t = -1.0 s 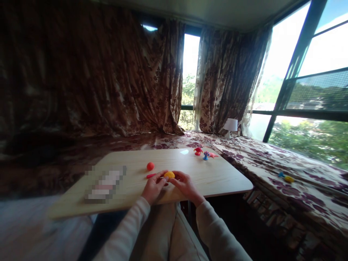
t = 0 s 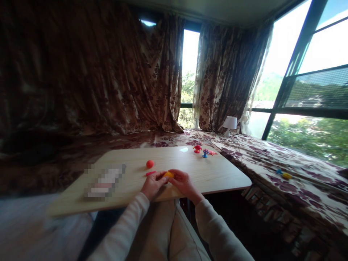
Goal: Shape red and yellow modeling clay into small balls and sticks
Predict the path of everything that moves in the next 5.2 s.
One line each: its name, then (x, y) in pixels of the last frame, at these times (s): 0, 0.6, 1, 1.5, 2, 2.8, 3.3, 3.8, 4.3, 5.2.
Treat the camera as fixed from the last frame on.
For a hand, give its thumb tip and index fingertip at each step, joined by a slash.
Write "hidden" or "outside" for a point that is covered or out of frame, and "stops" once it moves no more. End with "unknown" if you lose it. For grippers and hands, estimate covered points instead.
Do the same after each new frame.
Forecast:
large lump of yellow clay: (169, 175) (169, 176) (169, 177) (168, 180) (166, 178) (168, 179) (166, 177) (164, 178) (155, 175) (151, 175)
small ball of yellow clay: hidden hidden hidden hidden hidden hidden hidden hidden (168, 165) (176, 163)
left hand: (171, 178)/(170, 173) (171, 179)/(169, 177) (170, 177)/(167, 175) (170, 174)/(172, 173) (168, 185)/(169, 174) (169, 178)/(169, 178) (171, 180)/(171, 172) (166, 169)/(168, 179) (163, 176)/(159, 175) (153, 159)/(150, 173)
right hand: (168, 178)/(167, 173) (171, 180)/(169, 180) (171, 176)/(171, 177) (168, 184)/(165, 173) (167, 184)/(167, 178) (173, 177)/(167, 171) (171, 170)/(173, 180) (169, 175)/(165, 168) (169, 165)/(167, 162) (174, 163)/(173, 161)

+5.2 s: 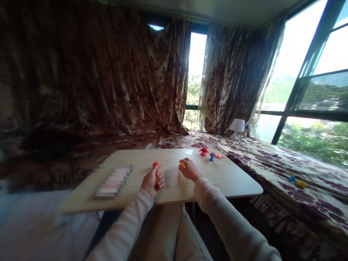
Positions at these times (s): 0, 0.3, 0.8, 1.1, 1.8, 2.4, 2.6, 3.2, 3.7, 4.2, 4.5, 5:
large lump of yellow clay: (158, 177) (161, 178) (169, 174) (180, 182) hidden hidden hidden hidden hidden hidden hidden hidden
left hand: (160, 161)/(157, 175) (165, 168)/(164, 167) (165, 165)/(170, 168) (174, 203)/(174, 184) (169, 199)/(168, 181) stops
right hand: (180, 166)/(179, 163) (178, 164)/(175, 161) (169, 178)/(166, 169) (177, 183)/(178, 181) (173, 191)/(169, 181) (170, 189)/(167, 180) (174, 176)/(173, 177) (179, 178)/(176, 175) (175, 176)/(174, 178) (172, 182)/(170, 179) (181, 186)/(177, 180) (181, 178)/(179, 180)

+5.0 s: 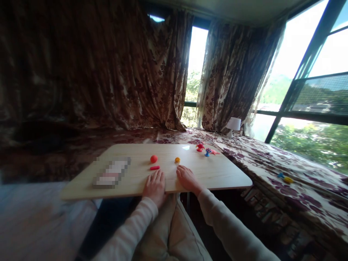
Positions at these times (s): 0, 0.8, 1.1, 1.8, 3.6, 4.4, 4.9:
left hand: (164, 191)/(164, 173) (164, 191)/(164, 173) (164, 191)/(164, 173) (164, 191)/(165, 173) (169, 193)/(166, 172) (177, 182)/(177, 176) (176, 179)/(178, 175)
right hand: (177, 171)/(175, 173) (172, 186)/(167, 179) (177, 169)/(175, 170) (172, 181)/(168, 177) (173, 171)/(173, 172) (185, 180)/(177, 173) (184, 200)/(179, 176)

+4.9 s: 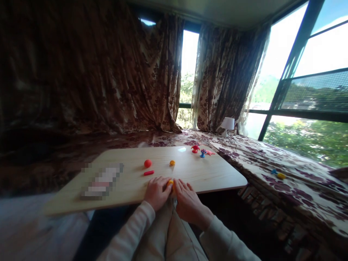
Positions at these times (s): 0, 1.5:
left hand: (171, 183)/(173, 179) (162, 177)/(163, 182)

